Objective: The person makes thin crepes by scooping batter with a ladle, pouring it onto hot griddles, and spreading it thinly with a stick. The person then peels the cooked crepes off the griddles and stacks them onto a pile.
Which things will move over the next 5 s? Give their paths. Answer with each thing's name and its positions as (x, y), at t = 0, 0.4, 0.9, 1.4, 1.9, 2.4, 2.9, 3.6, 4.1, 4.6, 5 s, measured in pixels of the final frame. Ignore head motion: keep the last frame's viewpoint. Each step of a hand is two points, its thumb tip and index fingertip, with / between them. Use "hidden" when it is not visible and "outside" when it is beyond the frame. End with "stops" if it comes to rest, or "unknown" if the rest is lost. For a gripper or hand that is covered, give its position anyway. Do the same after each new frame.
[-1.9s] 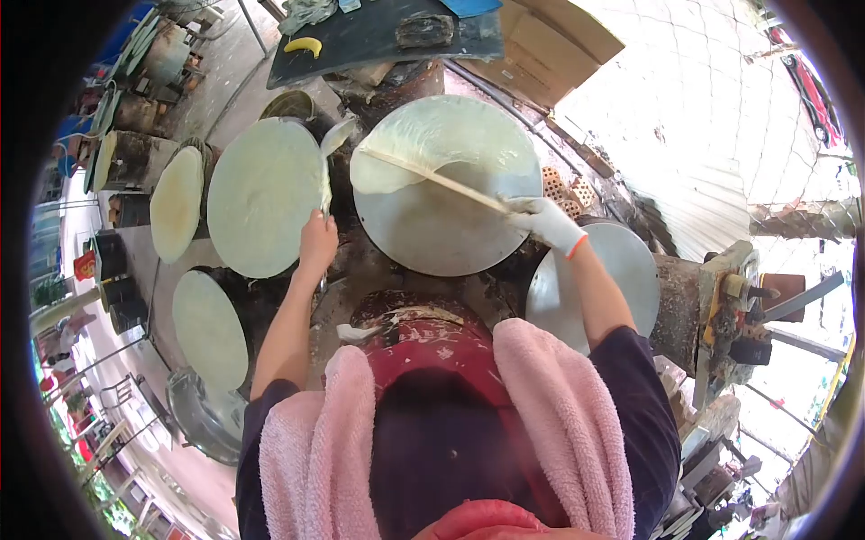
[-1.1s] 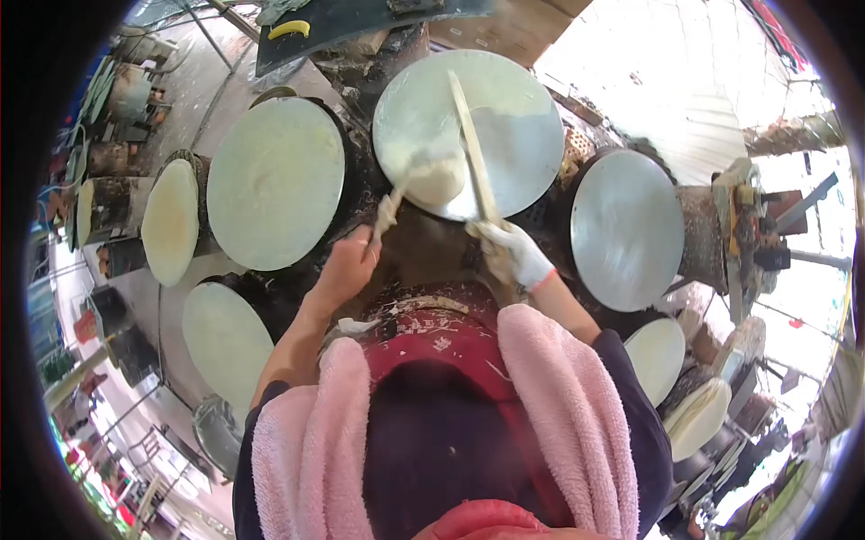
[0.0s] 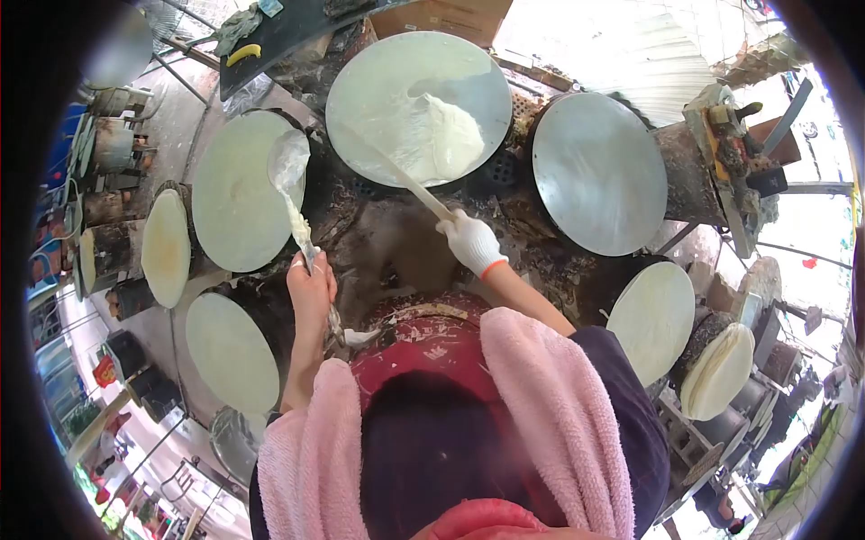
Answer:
metal ladle: (299, 227) (328, 214) (331, 216) (369, 190) (375, 97) (363, 129) (417, 109) (650, 168) (577, 105) (534, 114) (524, 146)
wooden spreading stick: (416, 189) (466, 177) (459, 64) (522, 148) (482, 140) (425, 148) (433, 189) (657, 229) (640, 198) (638, 179) (647, 190)
left hand: (322, 250)/(324, 255) (349, 239)/(351, 247) (353, 246)/(354, 253) (388, 219)/(388, 227) (390, 103)/(384, 109) (376, 142)/(373, 142) (400, 110)/(418, 115) (646, 188)/(637, 172) (573, 129)/(567, 135) (532, 141)/(531, 146) (527, 174)/(525, 182)
right hand: (445, 225)/(459, 224) (490, 209)/(501, 191) (470, 95)/(494, 67) (524, 178)/(520, 173) (497, 175)/(498, 170) (429, 204)/(438, 193) (442, 234)/(448, 223) (632, 265)/(646, 264) (626, 227)/(625, 228) (638, 225)/(636, 220) (660, 230)/(654, 221)

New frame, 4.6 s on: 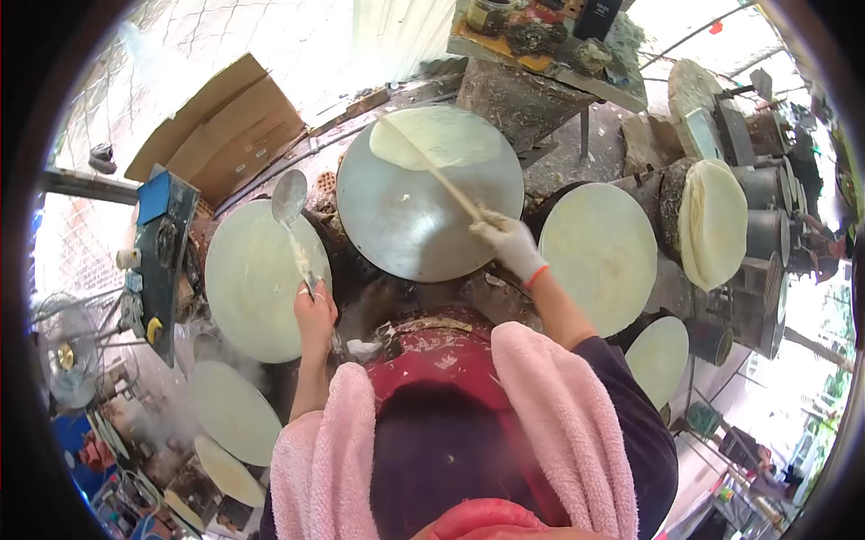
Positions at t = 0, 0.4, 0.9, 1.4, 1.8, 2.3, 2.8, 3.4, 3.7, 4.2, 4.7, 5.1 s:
metal ladle: (301, 259) (317, 291) (315, 291) (343, 256) (401, 310) (275, 343) (322, 354) (375, 344) (372, 348) (391, 331) (400, 287) (422, 196)
wooden spreading stick: (445, 182) (462, 182) (444, 154) (434, 190) (497, 246) (412, 277) (482, 256) (491, 260) (482, 144) (526, 261) (527, 252) (521, 264)
left hand: (320, 280)/(324, 283) (339, 307)/(344, 313) (334, 303)/(338, 308) (352, 287)/(344, 290) (397, 344)/(390, 339) (293, 363)/(298, 368) (342, 370)/(346, 372) (396, 362)/(400, 368) (394, 365)/(398, 366) (409, 348)/(412, 352) (416, 297)/(417, 306) (433, 210)/(431, 217)
right hand: (477, 227)/(481, 213) (504, 207)/(499, 196) (498, 177)/(488, 164) (499, 198)/(490, 193) (513, 285)/(499, 283) (403, 289)/(411, 287) (482, 274)/(487, 279) (507, 282)/(519, 262) (516, 188)/(534, 165) (527, 279)/(521, 268) (538, 275)/(530, 264) (521, 306)/(524, 289)

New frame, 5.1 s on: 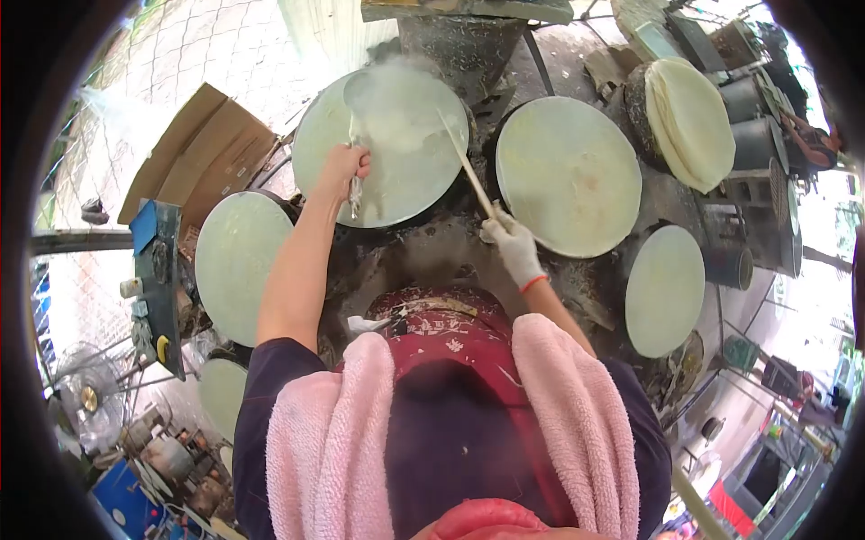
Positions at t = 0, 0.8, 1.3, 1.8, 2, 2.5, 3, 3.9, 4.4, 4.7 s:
metal ladle: (354, 138) (288, 195) (403, 205) (478, 209) (447, 187) (365, 166) (397, 319) outside (463, 522) (479, 511)
wooden spreading stick: (474, 182) (402, 229) (648, 218) (646, 195) (664, 194) (778, 150) (683, 93) (437, 391) (462, 534) (482, 534)
thin round crepe: (568, 175) (568, 175) (568, 175) (566, 177) (576, 175) (683, 170) (717, 116) hidden hidden hidden
left hand: (368, 148)/(367, 155) (278, 214)/(299, 217) (366, 219)/(398, 221) (441, 235)/(481, 233) (410, 211)/(448, 209) (338, 187)/(370, 183) (383, 359)/(401, 333) outside (476, 520)/(475, 518) (484, 508)/(486, 504)
right hand: (485, 225)/(487, 210) (416, 261)/(421, 245) (617, 262)/(652, 258) (629, 221)/(635, 217) (645, 205)/(645, 197) (767, 153)/(764, 155) (716, 120)/(713, 113) (509, 394)/(500, 380) (466, 533)/(470, 531) (484, 533)/(489, 532)

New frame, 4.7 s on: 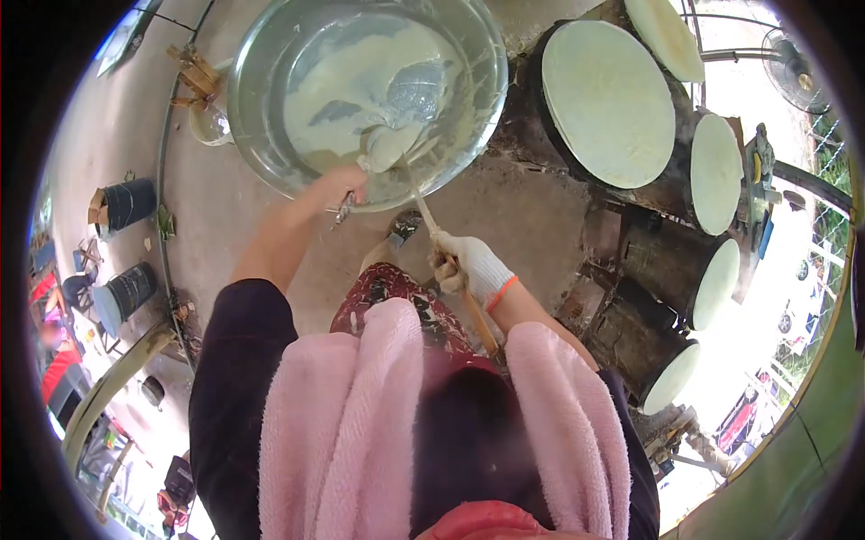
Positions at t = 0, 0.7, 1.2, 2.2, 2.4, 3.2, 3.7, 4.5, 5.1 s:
metal ladle: (362, 167) (255, 425) (352, 154) (628, 483) (607, 483) (650, 443) (653, 438) (648, 429) (645, 422)
wooden spreading stick: (435, 232) (564, 394) (612, 332) (566, 487) (573, 487) (588, 463) (586, 469) (589, 468) (601, 464)
left hand: (366, 184)/(367, 190) (273, 433)/(313, 411) (388, 231)/(393, 244) (629, 480)/(620, 482) (606, 484)/(601, 480) (646, 440)/(646, 439) (648, 436)/(647, 435) (641, 429)/(640, 429) (639, 423)/(639, 419)
right hand: (435, 237)/(438, 254) (543, 457)/(547, 423) (567, 385)/(575, 360) (550, 487)/(548, 481) (562, 483)/(554, 486) (585, 458)/(577, 454) (577, 471)/(572, 468) (573, 479)/(570, 473) (580, 479)/(579, 471)

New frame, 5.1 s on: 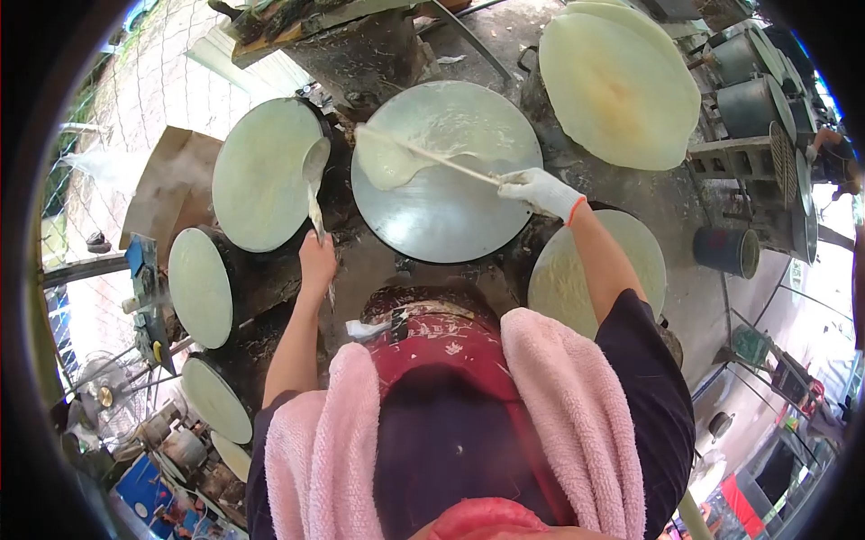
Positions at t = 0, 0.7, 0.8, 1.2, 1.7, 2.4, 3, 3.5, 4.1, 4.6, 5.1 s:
metal ladle: (316, 216) (359, 267) (362, 269) (246, 255) (261, 283) (319, 289) (341, 282) (411, 182) (387, 219) (316, 177) (336, 183)
wooden spreading stick: (446, 163) (473, 241) (474, 239) (372, 251) (423, 258) (471, 248) (489, 196) (509, 238) (448, 276) (405, 241) (680, 196)
left hand: (327, 233)/(325, 240) (351, 303)/(343, 299) (351, 300)/(346, 296) (256, 283)/(261, 286) (275, 304)/(276, 311) (335, 314)/(335, 320) (356, 309)/(355, 315) (422, 197)/(416, 204) (399, 230)/(398, 236) (307, 192)/(319, 207) (302, 202)/(327, 205)
right hand: (507, 192)/(501, 183) (506, 276)/(502, 258) (473, 294)/(466, 291) (362, 250)/(371, 254) (419, 291)/(431, 292) (481, 301)/(505, 280) (491, 257)/(511, 232) (511, 290)/(504, 283) (439, 303)/(441, 291) (430, 290)/(429, 285) (644, 191)/(650, 191)

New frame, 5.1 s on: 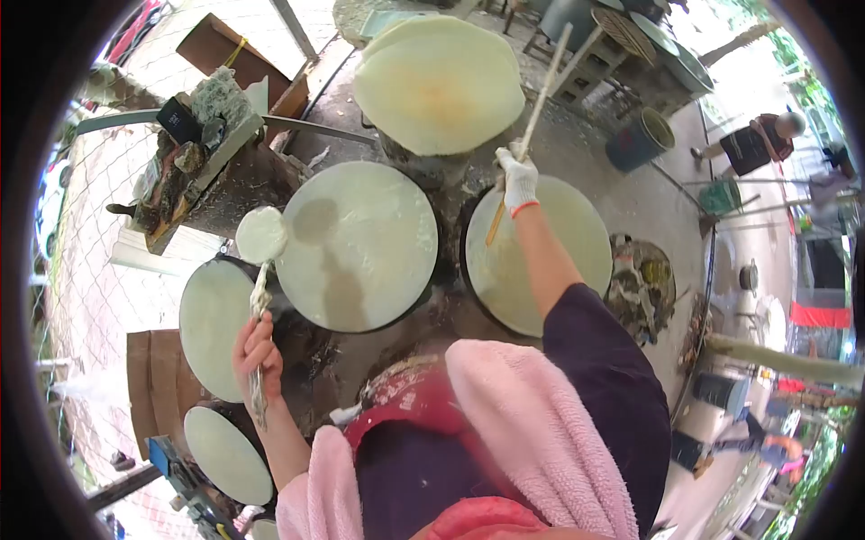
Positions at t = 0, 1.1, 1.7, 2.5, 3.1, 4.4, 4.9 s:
metal ladle: (259, 297) (257, 306) (241, 353) outside outside outside outside
wooden spreading stick: (531, 128) (527, 44) (491, 6) (295, 484) (258, 536) outside outside
thin round crepe: (438, 88) (435, 69) (434, 72) (434, 72) hidden hidden hidden
left hand: (245, 325)/(261, 315) (249, 343)/(262, 324) (246, 381)/(259, 367) outside outside outside outside
right hand: (499, 148)/(508, 145) (510, 52)/(518, 49) (494, 38)/(516, 27) (341, 484)/(331, 475) outside/(270, 537) outside outside

